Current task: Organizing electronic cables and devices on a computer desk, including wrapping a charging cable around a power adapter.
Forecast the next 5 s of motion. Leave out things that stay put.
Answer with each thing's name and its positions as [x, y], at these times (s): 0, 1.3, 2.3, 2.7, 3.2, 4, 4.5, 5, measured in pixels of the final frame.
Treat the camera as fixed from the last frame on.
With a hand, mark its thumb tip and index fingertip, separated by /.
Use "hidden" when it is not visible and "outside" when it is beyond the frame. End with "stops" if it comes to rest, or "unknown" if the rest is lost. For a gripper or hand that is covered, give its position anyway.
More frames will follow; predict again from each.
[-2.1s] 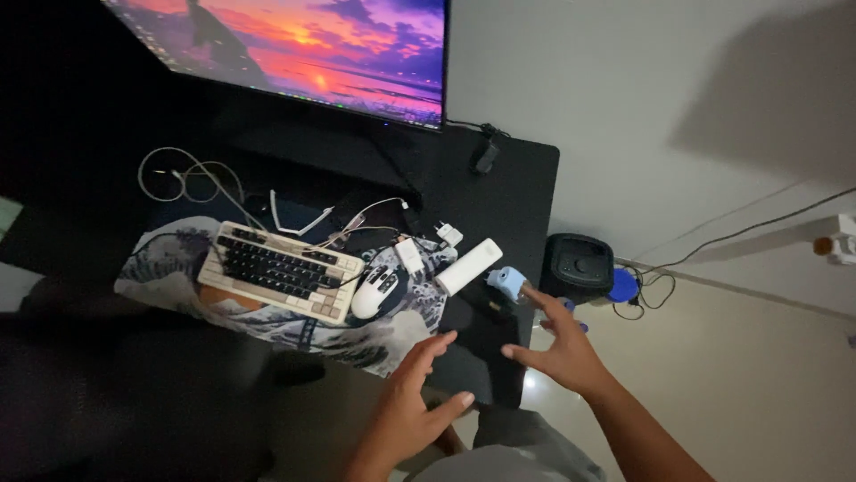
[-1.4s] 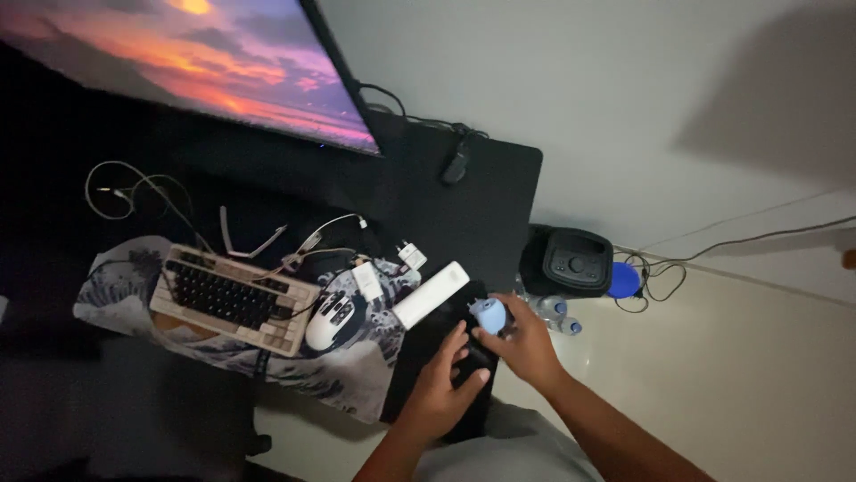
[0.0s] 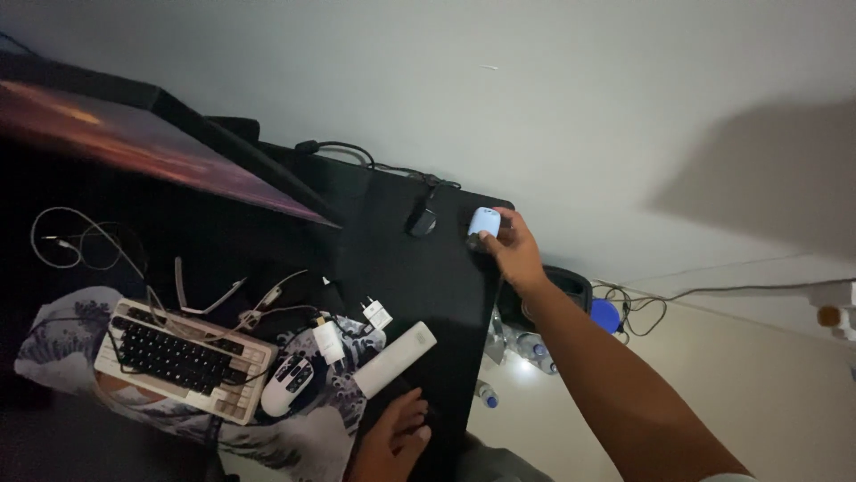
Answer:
white charger with beige cable: [328, 341] [328, 341] [319, 337] [290, 415] outside outside outside outside
left hand: [425, 428]/[419, 391] [371, 478]/[369, 445] outside/[323, 479] outside/[281, 470] outside outside outside outside
right hand: [482, 233]/[490, 213] [372, 366]/[370, 343] [306, 369]/[299, 333] [274, 459]/[262, 413] outside outside outside outside

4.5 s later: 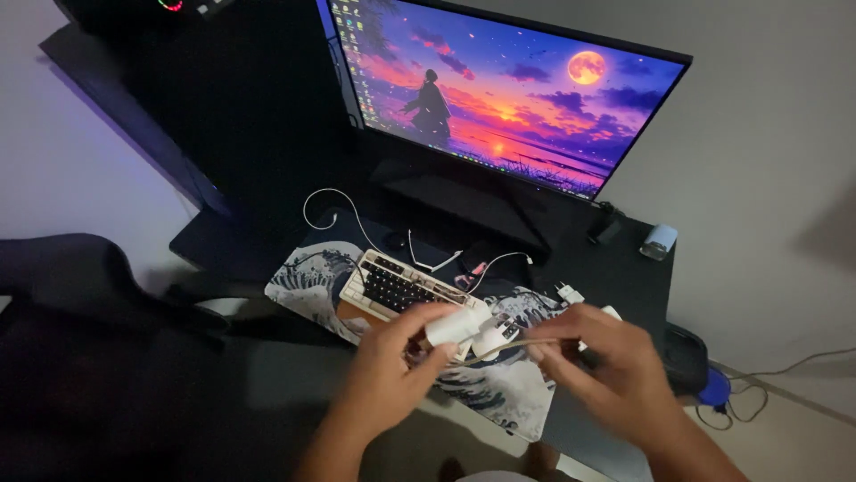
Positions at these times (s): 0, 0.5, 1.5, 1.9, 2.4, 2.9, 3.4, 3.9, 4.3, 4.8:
white charger with beige cable: [457, 325] [492, 376] [503, 374] [493, 338] [489, 315] [512, 355] [496, 314] [484, 298] [490, 307] [525, 354]
left hand: [450, 350]/[458, 315] [475, 392]/[495, 353] [481, 378]/[508, 360] [476, 352]/[491, 321] [476, 332]/[482, 300] [492, 360]/[511, 342] [479, 318]/[492, 294] [467, 301]/[480, 285] [476, 320]/[484, 292] [503, 359]/[526, 338]
right hand: [531, 354]/[523, 339] [532, 327]/[516, 311] [537, 336]/[525, 329] [499, 386]/[477, 366] [507, 399]/[487, 369] [541, 331]/[522, 325] [555, 333]/[534, 325] [518, 368]/[497, 363] [515, 401]/[493, 398] [551, 303]/[544, 300]

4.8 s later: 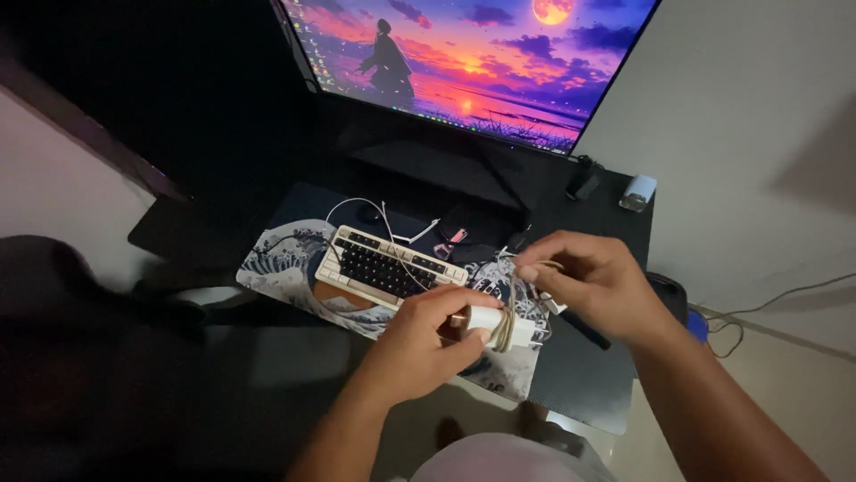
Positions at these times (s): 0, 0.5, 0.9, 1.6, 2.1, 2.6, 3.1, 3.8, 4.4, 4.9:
white charger with beige cable: [500, 328] [480, 278] [499, 306] [495, 270] [474, 231] [516, 279] [529, 294] [511, 268] [526, 294] [503, 285]
left hand: [478, 335]/[502, 310] [461, 290]/[475, 259] [488, 326]/[508, 292] [471, 272]/[494, 239] [463, 246]/[467, 209] [501, 283]/[520, 252] [511, 298]/[522, 265] [495, 279]/[496, 252] [502, 303]/[518, 274] [498, 302]/[496, 261]
right hand: [525, 272]/[518, 269] [483, 330]/[469, 339] [534, 318]/[531, 323] [507, 285]/[499, 280] [500, 322]/[486, 310] [531, 237]/[522, 229] [535, 248]/[529, 245] [506, 322]/[486, 315] [538, 267]/[527, 266] [504, 338]/[500, 340]

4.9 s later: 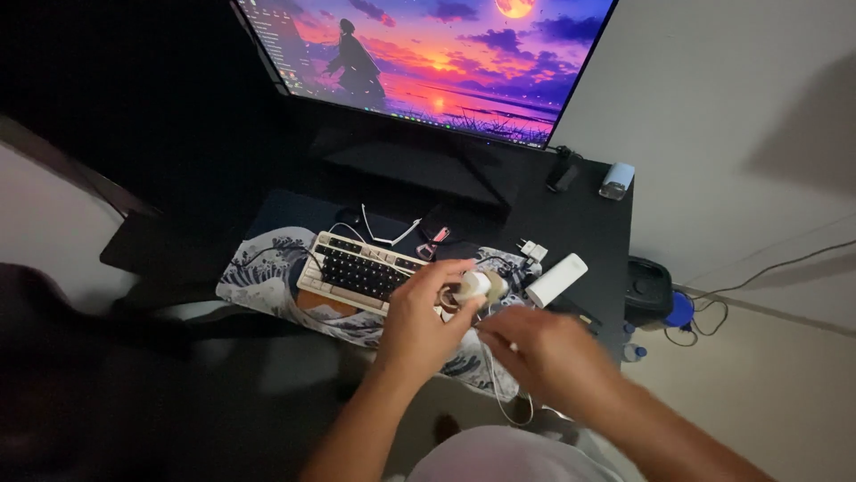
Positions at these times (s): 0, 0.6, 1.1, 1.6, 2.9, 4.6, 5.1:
white charger with beige cable: [481, 287] [470, 311] [486, 322] [559, 328] [820, 301] [662, 282] [665, 282]
left hand: [478, 304]/[474, 263] [464, 295]/[471, 281] [488, 321]/[499, 303] [568, 341]/[564, 309] [815, 283]/[801, 272] unknown
right hand: [486, 341]/[482, 343] [496, 299]/[491, 304] [530, 313]/[534, 316] [578, 310]/[575, 307] [821, 321]/[803, 320] [661, 291]/[661, 293] [664, 296]/[667, 300]

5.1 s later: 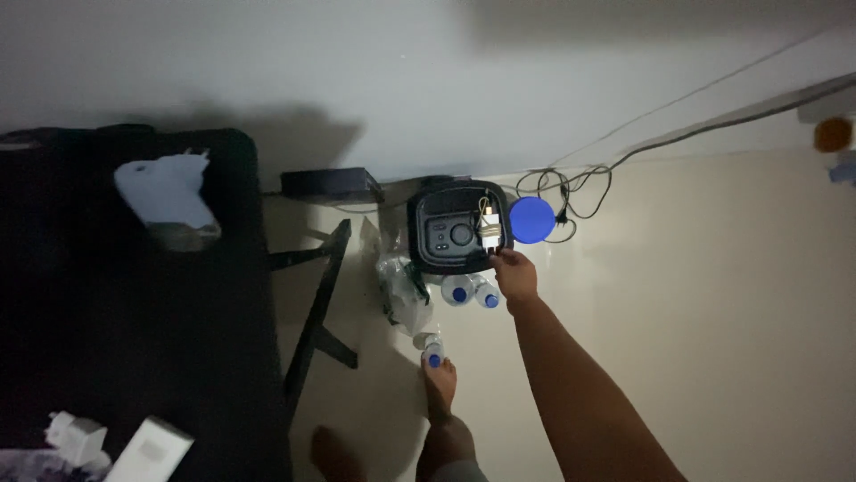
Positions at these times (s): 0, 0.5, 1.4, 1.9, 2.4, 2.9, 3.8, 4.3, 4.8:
right hand: [491, 255]/[502, 251] [430, 402]/[431, 385] outside outside outside unknown

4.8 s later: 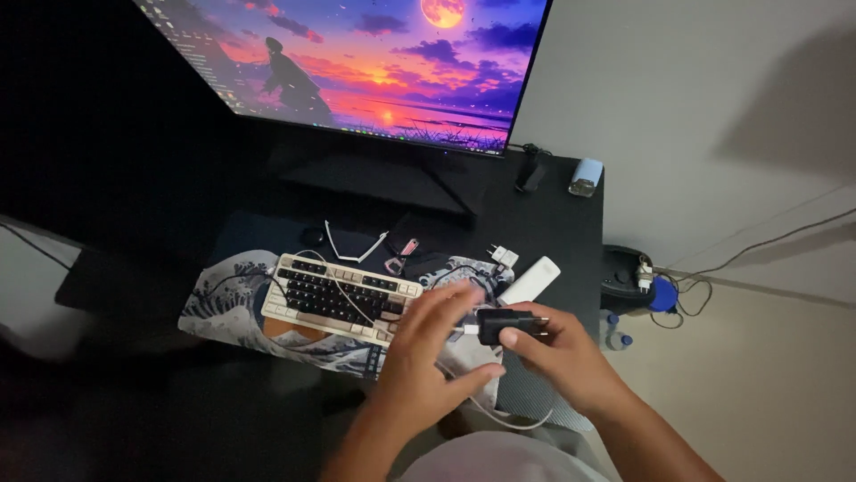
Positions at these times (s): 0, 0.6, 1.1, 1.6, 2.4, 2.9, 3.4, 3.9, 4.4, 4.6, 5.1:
black charger with white cable: [506, 325] [473, 323] [486, 356] [492, 364] [444, 270] [449, 295] [480, 329] [480, 313] [501, 348] [485, 310] [501, 339]
left hand: [499, 367]/[481, 292] [472, 339]/[469, 304] [480, 376]/[488, 335] [482, 385]/[498, 344] [446, 294]/[434, 256] [446, 318]/[447, 279] [470, 355]/[479, 309] [478, 334]/[478, 296] [491, 374]/[504, 324] [479, 339]/[480, 292] [483, 357]/[500, 313]
right hand: [503, 331]/[491, 320] [525, 353]/[507, 338] [513, 319]/[498, 309] [503, 320]/[483, 313] [470, 383]/[447, 369] [498, 314]/[483, 305] [518, 320]/[481, 306] [505, 391]/[494, 389] [519, 305]/[500, 301] [482, 365]/[477, 380] [519, 326]/[514, 321]

